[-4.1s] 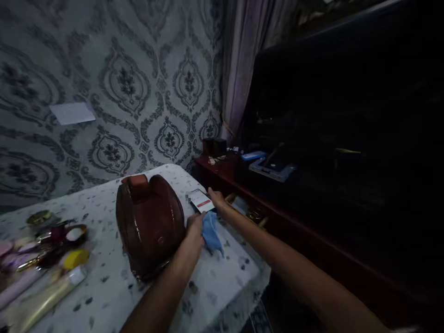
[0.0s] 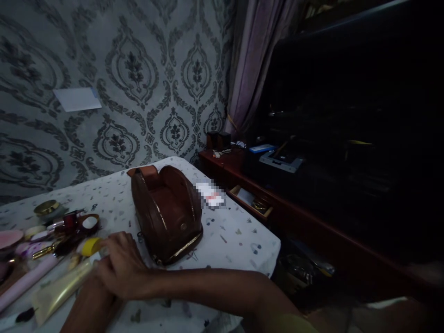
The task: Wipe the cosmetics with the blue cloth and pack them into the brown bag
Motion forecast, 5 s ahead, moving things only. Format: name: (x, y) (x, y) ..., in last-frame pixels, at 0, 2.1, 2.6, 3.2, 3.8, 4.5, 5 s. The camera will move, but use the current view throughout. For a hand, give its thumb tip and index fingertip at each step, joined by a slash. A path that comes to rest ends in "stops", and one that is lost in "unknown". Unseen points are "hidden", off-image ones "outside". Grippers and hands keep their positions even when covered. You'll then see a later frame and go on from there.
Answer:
blue cloth: hidden (9, 267) (51, 242) (57, 227) (47, 304) (52, 295) (71, 281)
red jar with metallic lid: (65, 224) (65, 224) (67, 221) (61, 221) (85, 272) (95, 263) (96, 269)
dark red bottle with white cap: (89, 225) (110, 219) (111, 223) (116, 224) stops
small container with yellow cap: (90, 246) (90, 246) (90, 246) (94, 233) (96, 237) stops
right hand: (94, 267)/(95, 248) (115, 212)/(119, 213) (105, 234)/(107, 226) (93, 249)/(80, 241) (86, 285)/(79, 253) (78, 290)/(92, 247) (79, 289)/(82, 261)

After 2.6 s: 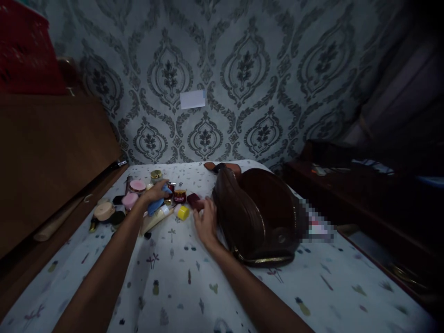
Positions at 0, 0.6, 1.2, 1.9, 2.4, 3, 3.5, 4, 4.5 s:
blue cloth: (160, 199) (167, 191) (168, 239) (169, 235) (181, 233) (174, 248) (168, 241) (172, 241) (173, 242)
red jar with metallic lid: (169, 189) (170, 187) (186, 231) (189, 228) (191, 233) (185, 236) (181, 236) (185, 230) (185, 233)
left hand: (168, 193)/(170, 182) (170, 195)/(170, 181) (182, 230)/(183, 215) (168, 235)/(168, 208) (181, 234)/(187, 222) (176, 220)/(179, 227) (170, 216)/(169, 228) (175, 222)/(179, 223) (180, 234)/(181, 218)
right hand: (195, 210)/(197, 204) (184, 216)/(178, 206) (182, 240)/(182, 215) (178, 241)/(187, 215) (181, 241)/(182, 222) (178, 248)/(177, 222) (173, 252)/(175, 221) (175, 245)/(181, 219) (182, 227)/(178, 227)

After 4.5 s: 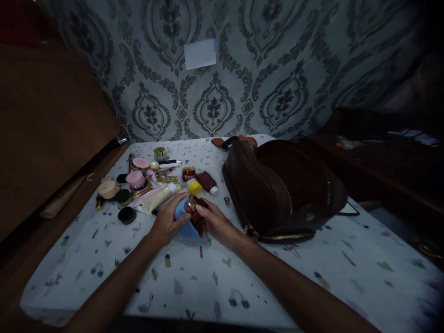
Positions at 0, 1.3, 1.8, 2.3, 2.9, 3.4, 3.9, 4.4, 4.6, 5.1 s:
blue cloth: (185, 220) hidden (198, 218) (187, 214) (185, 202) (190, 203) (188, 202) (188, 201) (186, 203) (183, 206)
left hand: (191, 212)/(191, 195) (191, 211)/(197, 205) (199, 195)/(201, 201) (188, 193)/(191, 198) (185, 195)/(186, 189) (207, 217)/(195, 186) (201, 214)/(198, 191) (193, 204)/(197, 194) (197, 211)/(196, 193) (200, 215)/(197, 192)
right hand: (195, 205)/(189, 205) (184, 232)/(190, 211) unknown

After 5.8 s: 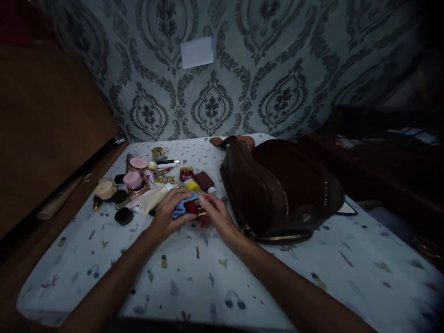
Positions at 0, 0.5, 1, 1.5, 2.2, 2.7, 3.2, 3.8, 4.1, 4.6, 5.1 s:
blue cloth: (181, 207) (178, 204) (181, 206) (186, 203) (185, 205) (190, 207) (189, 207) (189, 207) (192, 209) (181, 204) (180, 218)
red jar with metallic lid: (196, 209) (191, 201) (195, 207) (196, 207) (195, 205) (198, 198) (198, 197) (199, 195) (201, 196) (197, 204) (195, 200)
left hand: (195, 216)/(195, 197) (193, 210)/(191, 191) (193, 210)/(194, 197) (191, 209)/(196, 197) (188, 209)/(195, 202) (190, 211)/(198, 204) (190, 210)/(196, 205) (189, 214)/(200, 205) (191, 215)/(201, 206) (186, 205)/(193, 197) (191, 201)/(190, 209)
right hand: (198, 196)/(198, 200) (196, 201)/(195, 192) (194, 198)/(197, 200) (196, 200)/(196, 193) (196, 202)/(197, 190) (199, 195)/(199, 192) (198, 200)/(200, 190) (206, 189)/(210, 201) (206, 188)/(206, 203) (202, 194)/(197, 196) (195, 203)/(202, 186)

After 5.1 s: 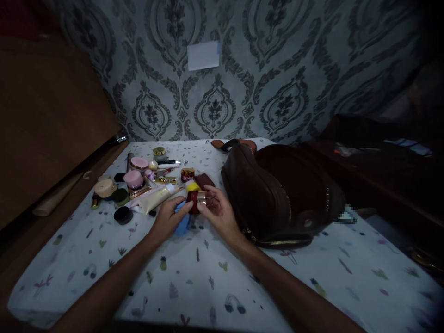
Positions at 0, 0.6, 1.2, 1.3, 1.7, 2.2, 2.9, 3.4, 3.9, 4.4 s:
blue cloth: (182, 219) (186, 223) (181, 212) (182, 209) (180, 206) (183, 200) (180, 203) (180, 201) (185, 207) (186, 195)
red jar with metallic lid: (197, 202) (206, 198) (198, 209) (199, 207) (197, 209) (191, 218) (193, 217) (191, 218) (195, 215) (199, 204)
left hand: (193, 202)/(191, 210) (195, 204)/(192, 206) (185, 199)/(181, 193) (184, 205)/(181, 192) (184, 200)/(185, 193) (185, 197)/(185, 197) (192, 212)/(189, 197) (188, 210)/(188, 197) (191, 211)/(192, 205) (189, 201)/(186, 193)
right hand: (197, 204)/(204, 187) (197, 207)/(206, 190) (192, 220)/(192, 192) (193, 219)/(195, 190) (194, 220)/(195, 200) (187, 231)/(189, 205) (186, 229)/(191, 207) (185, 229)/(186, 208) (188, 216)/(190, 203) (194, 209)/(201, 197)

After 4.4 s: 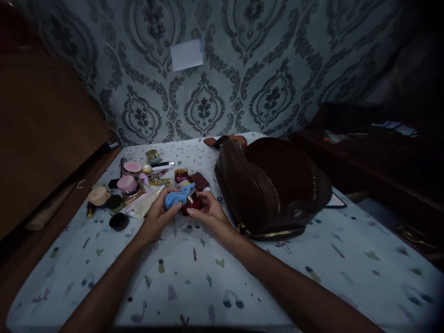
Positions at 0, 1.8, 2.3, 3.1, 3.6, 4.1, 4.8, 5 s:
blue cloth: (178, 196) hidden (242, 173) (236, 178) (234, 179) (239, 179) (226, 194) (211, 214)
red jar with metallic lid: (192, 203) (274, 138) (248, 163) (238, 164) (238, 162) (245, 162) (263, 160) hidden
left hand: (181, 202)/(179, 194) (242, 169)/(255, 168) (232, 177)/(251, 166) (228, 181)/(244, 169) (228, 183)/(244, 169) (229, 184)/(251, 164) (217, 201)/(233, 183) (202, 217)/(215, 210)
right hand: (187, 209)/(195, 197) (274, 146)/(290, 118) (246, 169)/(253, 156) (236, 172)/(242, 159) (240, 172)/(241, 160) unknown

